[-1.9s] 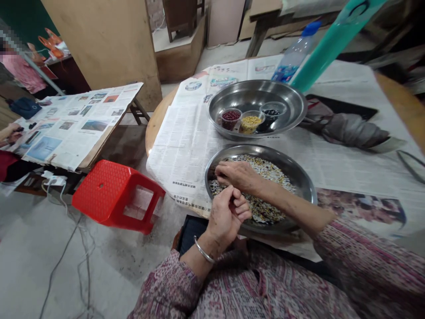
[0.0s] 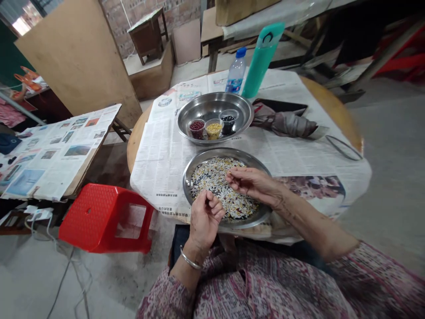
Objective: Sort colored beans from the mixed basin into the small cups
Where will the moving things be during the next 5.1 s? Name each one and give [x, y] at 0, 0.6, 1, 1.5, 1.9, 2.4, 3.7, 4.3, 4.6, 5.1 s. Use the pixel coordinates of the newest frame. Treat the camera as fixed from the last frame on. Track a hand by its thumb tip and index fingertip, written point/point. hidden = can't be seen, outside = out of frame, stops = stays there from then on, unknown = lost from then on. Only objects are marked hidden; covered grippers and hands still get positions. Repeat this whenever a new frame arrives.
small handful of red beans: [209, 206] [208, 205] [211, 199] [213, 187] [210, 174] hidden hidden hidden hidden hidden
left hand: [207, 188]/[209, 200] [207, 188]/[209, 200] [205, 186]/[213, 185] [204, 177]/[210, 175] [205, 162]/[211, 160] [185, 100]/[201, 105] [242, 207]/[243, 199] [208, 169]/[213, 168] [221, 188]/[219, 181] [230, 178]/[235, 173]
right hand: [227, 174]/[229, 177] [217, 133]/[216, 136] [232, 153]/[226, 151] [252, 190]/[246, 187] [248, 193]/[244, 190] [250, 191]/[246, 188] [258, 189]/[251, 186] stops

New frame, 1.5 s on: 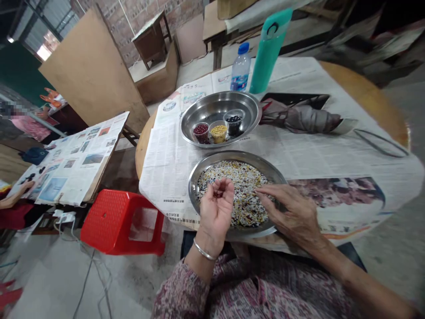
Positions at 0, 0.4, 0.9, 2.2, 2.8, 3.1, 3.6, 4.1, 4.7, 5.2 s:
small handful of red beans: [218, 194] [215, 180] hidden hidden hidden hidden hidden hidden hidden hidden
left hand: [209, 183]/[214, 182] [209, 168]/[215, 166] [186, 106]/[202, 110] [251, 215]/[252, 206] [214, 174]/[219, 172] [229, 194]/[227, 186] [238, 182]/[243, 177] [235, 206]/[240, 206] [225, 187]/[230, 186] [253, 220]/[260, 222]
right hand: [261, 196]/[254, 194] [258, 200]/[253, 196] [260, 197]/[254, 195] [268, 195]/[261, 192] [269, 194]/[261, 189] [268, 194]/[261, 190] stops

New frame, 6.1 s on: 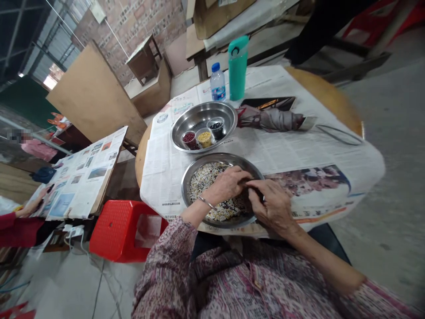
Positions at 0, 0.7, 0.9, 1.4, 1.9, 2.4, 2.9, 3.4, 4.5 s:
left hand: [243, 183]/[248, 182] [199, 196]/[204, 197] [201, 197]/[203, 199] [196, 198]/[197, 199] [210, 230]/[208, 230] [211, 226]/[210, 231] [202, 203]/[203, 205] [209, 228]/[208, 229] [186, 216]/[187, 217]
right hand: [250, 190]/[243, 186] [245, 192]/[241, 191] [232, 207]/[228, 208] [224, 191]/[217, 188] [236, 211]/[234, 212] [240, 209]/[234, 209] [240, 207]/[234, 208] [238, 208]/[234, 209] [243, 210]/[233, 207]

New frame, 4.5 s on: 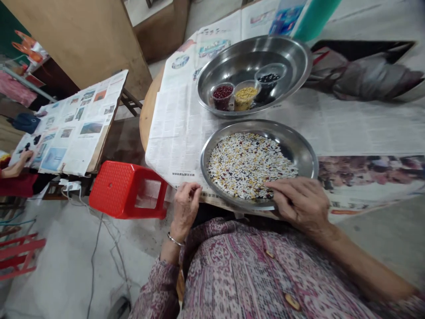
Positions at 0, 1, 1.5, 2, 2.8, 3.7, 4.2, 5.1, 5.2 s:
left hand: [199, 188]/[201, 189] [223, 174]/[220, 178] [215, 178]/[219, 176] [215, 178]/[219, 176] [215, 177]/[219, 176] [217, 178]/[219, 176] [216, 178]/[219, 176] stops
right hand: [274, 190]/[264, 186] [258, 190]/[249, 188] [234, 165]/[229, 165] [225, 149]/[224, 140] [255, 158]/[252, 160] [241, 144]/[237, 146] [241, 143]/[241, 145] [225, 81]/[218, 86] [225, 82]/[218, 87]

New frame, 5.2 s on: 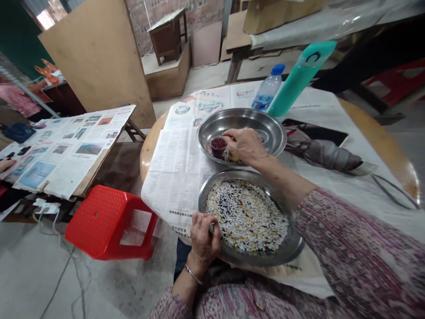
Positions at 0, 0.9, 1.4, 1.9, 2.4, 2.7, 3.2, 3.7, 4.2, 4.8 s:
right hand: [225, 138]/[219, 139] [233, 192]/[231, 197] [235, 171]/[228, 172] [226, 140]/[220, 139] [223, 141]/[220, 141] [237, 137]/[235, 136] [251, 186]/[246, 187] [247, 209]/[246, 204] [240, 204]/[237, 209] [255, 200]/[251, 198]

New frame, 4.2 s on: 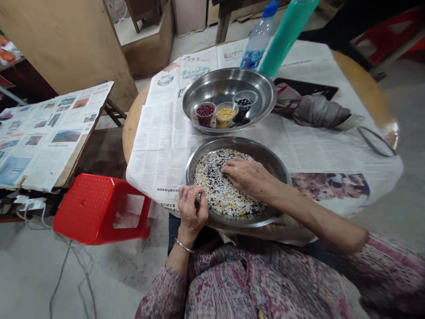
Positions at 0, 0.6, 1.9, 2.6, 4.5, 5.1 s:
right hand: [226, 173]/[223, 179] [240, 166]/[237, 164] [233, 168]/[230, 165] [205, 110]/[205, 106] [216, 107]/[219, 105] [227, 160]/[222, 156]

